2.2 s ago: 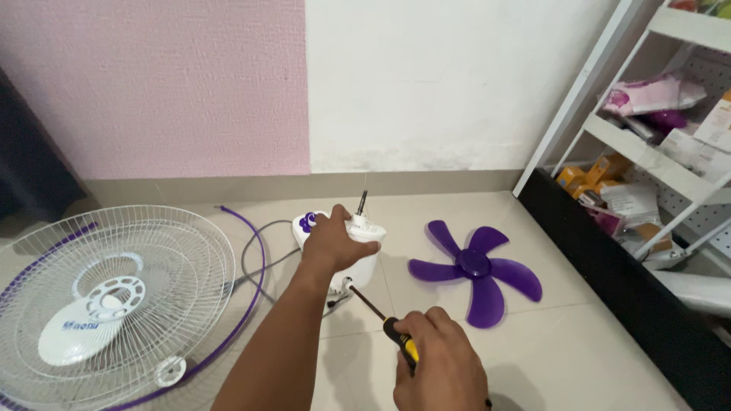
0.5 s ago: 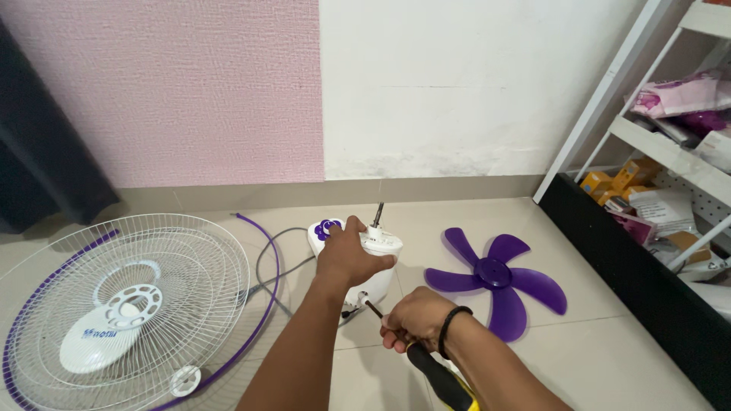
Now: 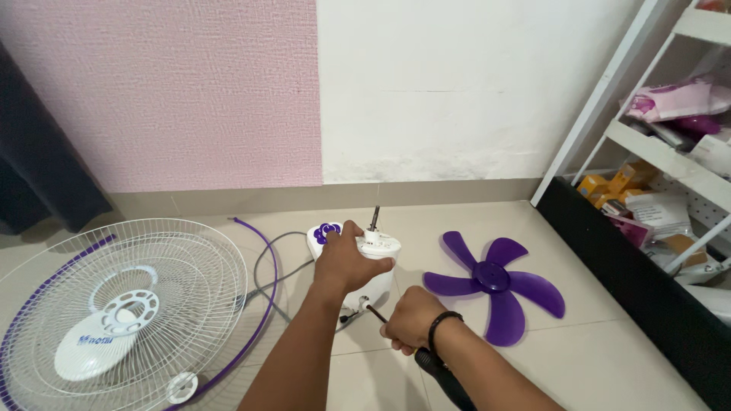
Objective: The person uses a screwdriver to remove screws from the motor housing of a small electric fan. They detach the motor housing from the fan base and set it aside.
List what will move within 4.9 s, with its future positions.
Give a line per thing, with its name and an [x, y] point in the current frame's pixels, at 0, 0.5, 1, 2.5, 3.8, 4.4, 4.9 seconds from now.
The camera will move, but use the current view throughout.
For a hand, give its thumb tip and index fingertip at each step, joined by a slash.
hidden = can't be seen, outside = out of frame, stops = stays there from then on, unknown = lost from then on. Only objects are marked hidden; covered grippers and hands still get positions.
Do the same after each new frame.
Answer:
left hand: [392, 267]/[358, 235] [391, 270]/[359, 235] [391, 269]/[358, 235] [394, 264]/[350, 230] [340, 226]/[357, 236] stops
right hand: [384, 332]/[396, 340] [390, 334]/[381, 342] [383, 334]/[388, 338] [429, 358]/[415, 345] [437, 370]/[425, 361] [430, 367]/[419, 359] [424, 375]/[414, 365]

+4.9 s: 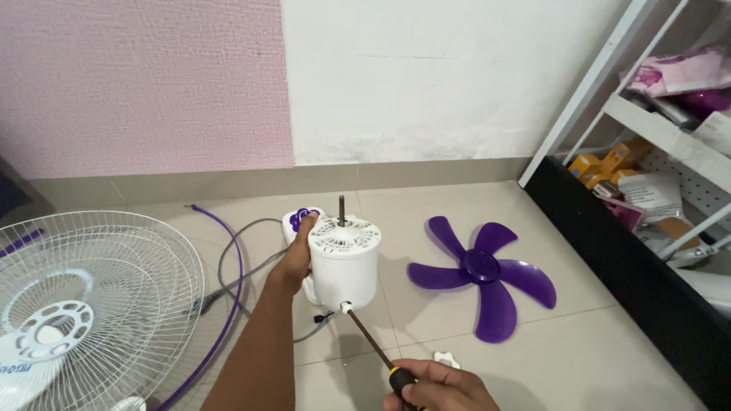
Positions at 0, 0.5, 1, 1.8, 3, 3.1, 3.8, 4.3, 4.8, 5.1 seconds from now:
black and yellow screwdriver: [393, 370] [392, 372] [389, 377] [383, 357] [397, 386] [404, 378] [407, 380] [392, 394] [387, 405] outside
small white plastic knob pin: [346, 307] [346, 307] [346, 307] [346, 307] [346, 307] [346, 307] [346, 307] [346, 307] [351, 331] [353, 347]
left hand: [313, 217]/[336, 227] [312, 218]/[336, 228] [313, 217]/[333, 227] [312, 219]/[332, 228] [312, 223]/[332, 232] [312, 222]/[331, 232] [301, 228]/[317, 238] [322, 299]/[327, 307] [347, 315]/[351, 317] [352, 325]/[355, 326]
right hand: [413, 386]/[401, 372] [414, 379]/[399, 375] outside/[398, 366] [397, 393]/[403, 379] [380, 352]/[379, 361] [374, 350]/[382, 357] [371, 341]/[372, 351] [360, 346]/[376, 358] [357, 353]/[369, 364] [357, 372]/[372, 383]

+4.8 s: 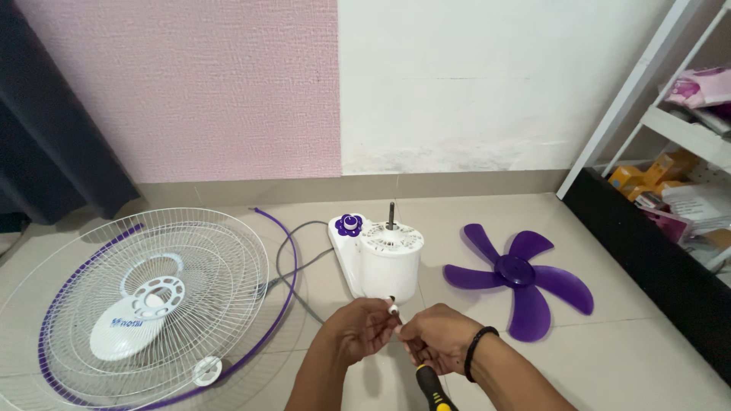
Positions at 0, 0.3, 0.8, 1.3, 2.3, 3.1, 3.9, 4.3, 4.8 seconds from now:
black and yellow screwdriver: [424, 369] [418, 395] [416, 378] [417, 358] [405, 376] [411, 408] [392, 386] stops
white fan motor and base: [380, 260] [380, 260] [380, 260] [380, 260] [380, 260] [380, 260] [385, 263] [384, 264] [387, 277]
small white plastic knob pin: [393, 308] [395, 316] [352, 293] [305, 311] [312, 371] [314, 380] [301, 373] stops
left hand: [388, 303]/[390, 305] [392, 309]/[394, 310] [354, 290]/[354, 283] [318, 306]/[321, 297] [320, 375]/[325, 362] [317, 382]/[323, 371] [353, 238]/[345, 223] [372, 235]/[365, 226] [376, 245]/[376, 253]
right hand: [397, 332]/[407, 341] [397, 345]/[410, 354] [379, 326]/[383, 335] [354, 315]/[338, 305] [383, 359]/[365, 346] [405, 390]/[386, 375] [438, 263]/[455, 277] [400, 247]/[410, 267] [440, 233]/[446, 247]

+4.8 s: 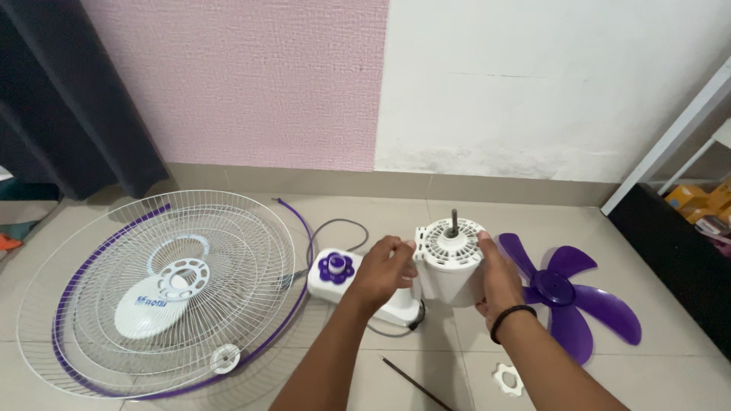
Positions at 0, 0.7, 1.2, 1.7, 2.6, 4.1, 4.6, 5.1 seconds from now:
white fan motor and base: [417, 276] [426, 279] [413, 285] [410, 279] [404, 295] stops
left hand: [411, 242]/[409, 250] [421, 274]/[413, 256] [440, 270]/[427, 252] [429, 279]/[413, 272] [391, 297]/[379, 288] [396, 260]/[382, 235] [398, 261]/[381, 246] [403, 263]/[380, 249]
right hand: [481, 235]/[483, 251] [463, 265]/[452, 280] [452, 241]/[441, 250] [435, 246]/[442, 239] [421, 257]/[429, 244] [427, 259]/[443, 236] [419, 265]/[418, 265] [421, 263]/[412, 265]

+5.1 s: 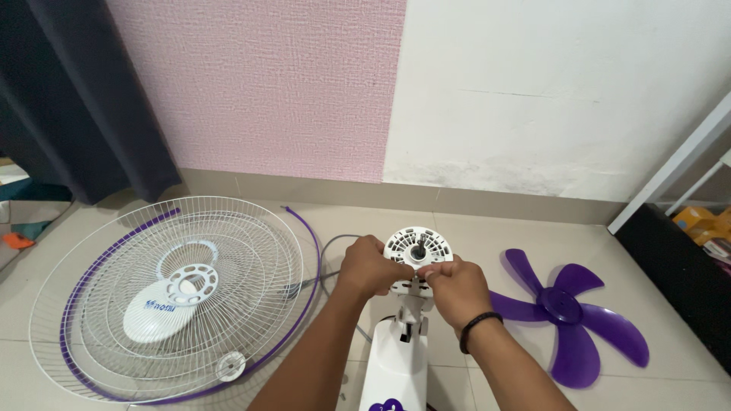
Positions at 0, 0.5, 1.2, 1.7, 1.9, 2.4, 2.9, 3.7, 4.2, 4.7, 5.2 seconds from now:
left hand: [412, 275]/[388, 260] [412, 276]/[389, 261] [415, 277]/[389, 259] [418, 278]/[391, 260] [417, 280]/[391, 259] [415, 284]/[384, 258] [408, 277]/[402, 277] [303, 387]/[299, 366] [304, 393]/[301, 372] [367, 263]/[361, 251] [406, 286]/[405, 265]
right hand: [429, 275]/[419, 277] [433, 278]/[420, 275] [426, 276]/[423, 277] [417, 270]/[422, 280] [417, 273]/[422, 283] [420, 278]/[418, 284] [419, 278]/[419, 282] [420, 293]/[425, 285] [421, 292]/[426, 284] [419, 293]/[423, 283] [428, 299]/[441, 281]

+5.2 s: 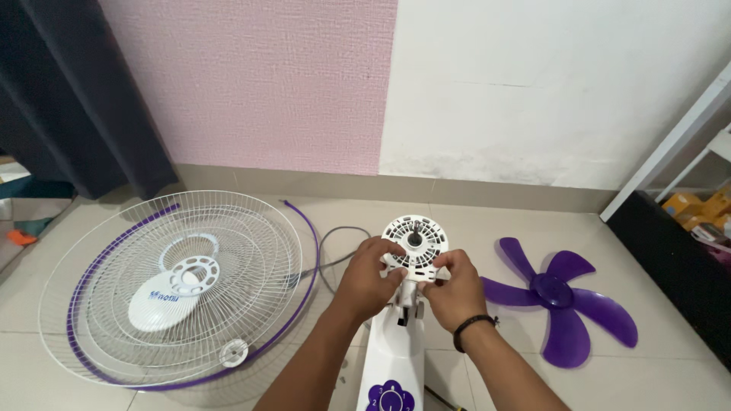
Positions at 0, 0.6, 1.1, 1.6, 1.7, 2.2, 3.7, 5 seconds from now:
left hand: [403, 272]/[401, 252] [405, 271]/[391, 266] [405, 272]/[382, 257] [398, 236]/[390, 227] [393, 230]/[391, 229] [392, 226]/[394, 227] [403, 232]/[393, 238] [414, 242]/[405, 228]
right hand: [424, 284]/[437, 267] [440, 274]/[437, 277] [442, 248]/[449, 245] [434, 243]/[440, 236] [436, 241]/[440, 235] [442, 231]/[443, 232] [423, 240]/[433, 235] [426, 243]/[428, 231]

